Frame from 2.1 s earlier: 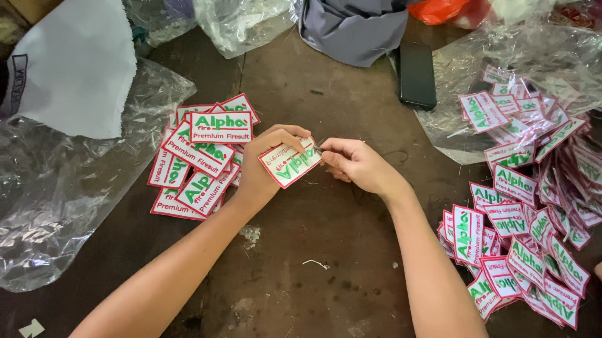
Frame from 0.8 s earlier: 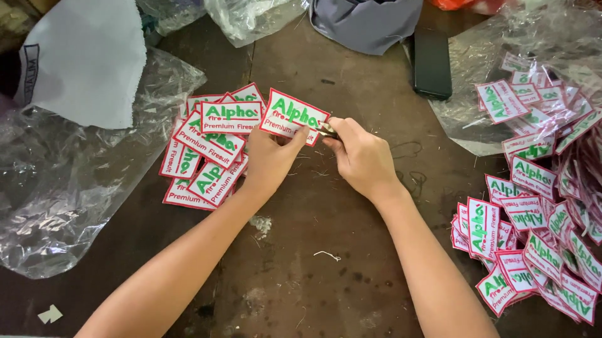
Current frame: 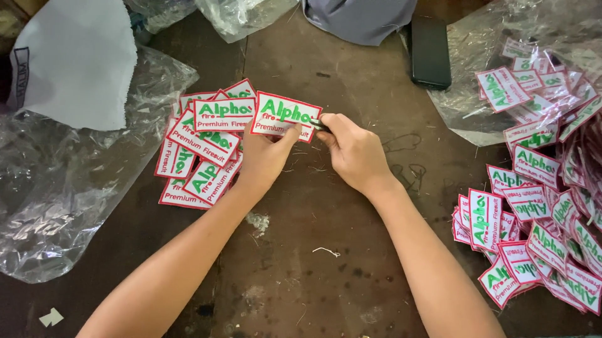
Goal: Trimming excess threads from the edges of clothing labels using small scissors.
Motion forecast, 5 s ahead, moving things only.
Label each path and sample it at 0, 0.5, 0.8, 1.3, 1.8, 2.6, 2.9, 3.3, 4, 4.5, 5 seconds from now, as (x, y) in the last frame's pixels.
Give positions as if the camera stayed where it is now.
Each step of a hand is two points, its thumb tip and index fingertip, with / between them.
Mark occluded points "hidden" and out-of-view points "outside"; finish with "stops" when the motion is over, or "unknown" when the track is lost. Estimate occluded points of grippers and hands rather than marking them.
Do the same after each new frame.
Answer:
red-bordered Alpha label: (286, 116) (285, 118) (281, 104) (287, 107) (287, 109) (281, 109) (283, 105) (285, 106) (287, 102) (287, 99) (284, 105)
left hand: (296, 130)/(283, 116) (296, 130)/(285, 115) (296, 120)/(287, 113) (299, 121)/(290, 118) (295, 126)/(292, 130) (300, 122)/(285, 107) (297, 124)/(284, 112) (294, 129)/(284, 118) (299, 122)/(290, 111) (298, 121)/(290, 111) (300, 118)/(286, 106)
right hand: (318, 132)/(320, 124) (318, 132)/(320, 128) (330, 129)/(332, 121) (314, 136)/(319, 124) (315, 132)/(319, 126) (320, 128)/(330, 115) (321, 127)/(330, 116) (319, 129)/(328, 117) (319, 131)/(326, 122) (320, 133)/(325, 131) (319, 129)/(331, 119)

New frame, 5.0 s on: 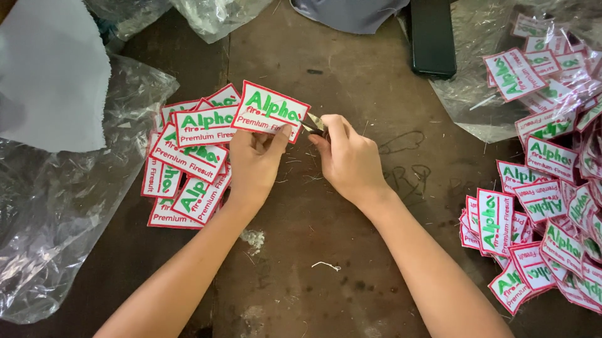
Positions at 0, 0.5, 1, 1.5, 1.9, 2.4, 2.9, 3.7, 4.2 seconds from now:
red-bordered Alpha label: (271, 112) (278, 116) (270, 124) (269, 124) (270, 126) (299, 127) (299, 128) (300, 132) (293, 128)
small thread snips: (314, 125) (315, 126) (312, 130) (310, 129) (315, 126) (344, 139) (319, 128) (341, 111) (312, 130)
left hand: (289, 126)/(274, 112) (295, 134)/(280, 117) (290, 132)/(271, 117) (291, 135)/(270, 119) (291, 137)/(269, 122) (310, 144)/(300, 129) (280, 126)/(280, 123) (287, 127)/(288, 121) (280, 121)/(281, 114)
right hand: (311, 137)/(324, 125) (309, 137)/(321, 126) (310, 141)/(319, 129) (311, 140)/(319, 131) (317, 136)/(322, 131) (320, 129)/(325, 132) (310, 134)/(328, 122) (341, 119)/(340, 118) (306, 146)/(326, 134)

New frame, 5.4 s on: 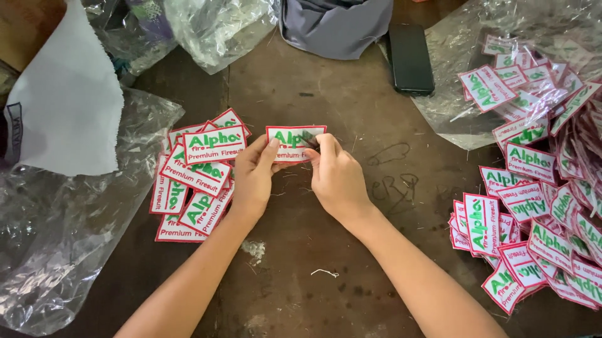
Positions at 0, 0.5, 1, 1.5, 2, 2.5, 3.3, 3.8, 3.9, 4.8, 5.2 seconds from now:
red-bordered Alpha label: (295, 145) (290, 161) (294, 158) (300, 149) (306, 129) (314, 137) (304, 136) (310, 131) (311, 132) (305, 129) (302, 132)
small thread snips: (311, 143) (306, 150) (320, 142) (321, 132) (305, 148) (303, 148) (300, 147) (302, 146) (303, 146) (310, 141) (308, 146)
left hand: (277, 140)/(286, 134) (285, 148)/(286, 146) (284, 144)/(287, 143) (279, 140)/(290, 137) (281, 140)/(288, 131) (284, 143)/(293, 139) (278, 139)/(286, 139) (297, 152)/(294, 137) (297, 154)/(292, 137) (282, 146)/(285, 128) (283, 146)/(294, 142)
right hand: (306, 152)/(317, 146) (303, 160)/(312, 150) (316, 148)/(321, 145) (311, 146)/(329, 136) (302, 157)/(317, 150) (301, 159)/(316, 151) (299, 160)/(310, 153) (300, 158)/(312, 149) (300, 158)/(312, 151) (305, 153)/(319, 144) (303, 158)/(319, 150)

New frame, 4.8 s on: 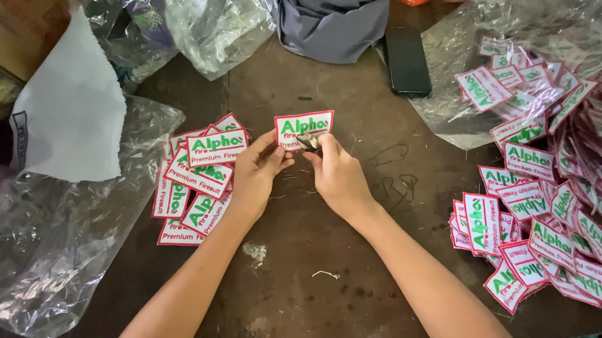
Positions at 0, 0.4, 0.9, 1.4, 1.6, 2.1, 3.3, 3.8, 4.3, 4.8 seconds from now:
red-bordered Alpha label: (304, 131) (301, 133) (300, 135) (301, 136) (301, 137) (299, 132) (299, 134) (298, 142) (299, 137) (306, 140)
left hand: (282, 148)/(285, 130) (282, 147)/(293, 143) (284, 147)/(288, 141) (285, 148)/(290, 141) (285, 147)/(290, 142) (289, 152)/(292, 148) (285, 151)/(286, 148) (287, 154)/(290, 153) (286, 149)/(286, 141) (292, 153)/(291, 145)
right hand: (304, 154)/(318, 145) (302, 159)/(318, 151) (303, 156)/(317, 147) (302, 155)/(316, 147) (301, 155)/(316, 147) (301, 159)/(316, 149) (304, 157)/(317, 154) (301, 160)/(311, 157) (302, 156)/(318, 150) (300, 158)/(319, 150)

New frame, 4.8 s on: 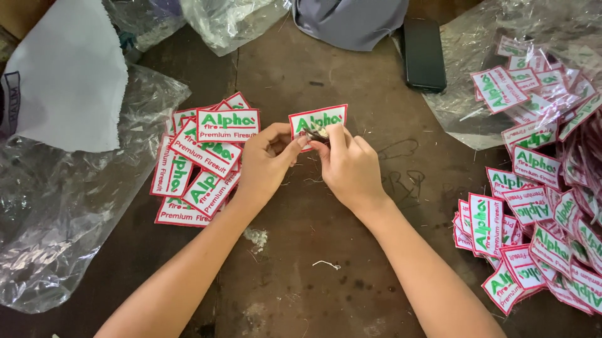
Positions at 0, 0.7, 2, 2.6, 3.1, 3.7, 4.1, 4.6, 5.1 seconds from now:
red-bordered Alpha label: (318, 127) (311, 131) (300, 120) (293, 109) (289, 112) (287, 113) (290, 115) (288, 113) (293, 115)
small thread snips: (318, 134) (336, 149) (334, 149) (353, 132) (308, 134) (312, 140) (312, 131) (310, 136) (314, 132)
left hand: (303, 140)/(302, 131) (303, 144)/(310, 139) (291, 133)/(296, 124) (280, 131)/(281, 122) (281, 131)/(279, 122) (284, 127)/(273, 117) (290, 128)/(278, 119) (290, 128)/(280, 122) (294, 129)/(280, 115)
right hand: (310, 145)/(330, 139) (311, 139)/(318, 133) (309, 136)/(311, 129) (337, 118)/(347, 114) (304, 145)/(312, 128) (307, 147)/(310, 133) (307, 141)/(313, 128) (308, 147)/(312, 132) (315, 144)/(314, 142)

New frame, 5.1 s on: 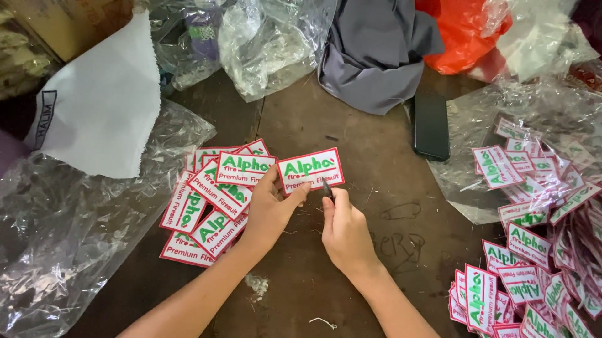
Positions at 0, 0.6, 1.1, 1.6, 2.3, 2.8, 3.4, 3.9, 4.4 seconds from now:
red-bordered Alpha label: (310, 172) (310, 169) (322, 172) (324, 171) (324, 174) (323, 174) (310, 185) (313, 184) (310, 180)
small thread snips: (327, 190) (329, 189) (324, 194) (324, 195) (325, 194) (322, 195) (328, 193) (353, 202) (374, 191)
left hand: (310, 186)/(298, 169) (303, 183)/(302, 173) (309, 185)/(317, 178) (311, 189)/(314, 178) (312, 191)/(315, 180) (312, 192)/(315, 178) (300, 186)/(306, 179) (297, 182)/(303, 171) (295, 179)/(302, 172)
right hand: (328, 202)/(326, 198) (330, 201)/(326, 198) (316, 205)/(328, 199) (316, 206)/(328, 203) (322, 205)/(327, 203) (320, 206)/(327, 206) (323, 205)/(338, 193) (334, 193)/(347, 185) (352, 184)/(343, 193)

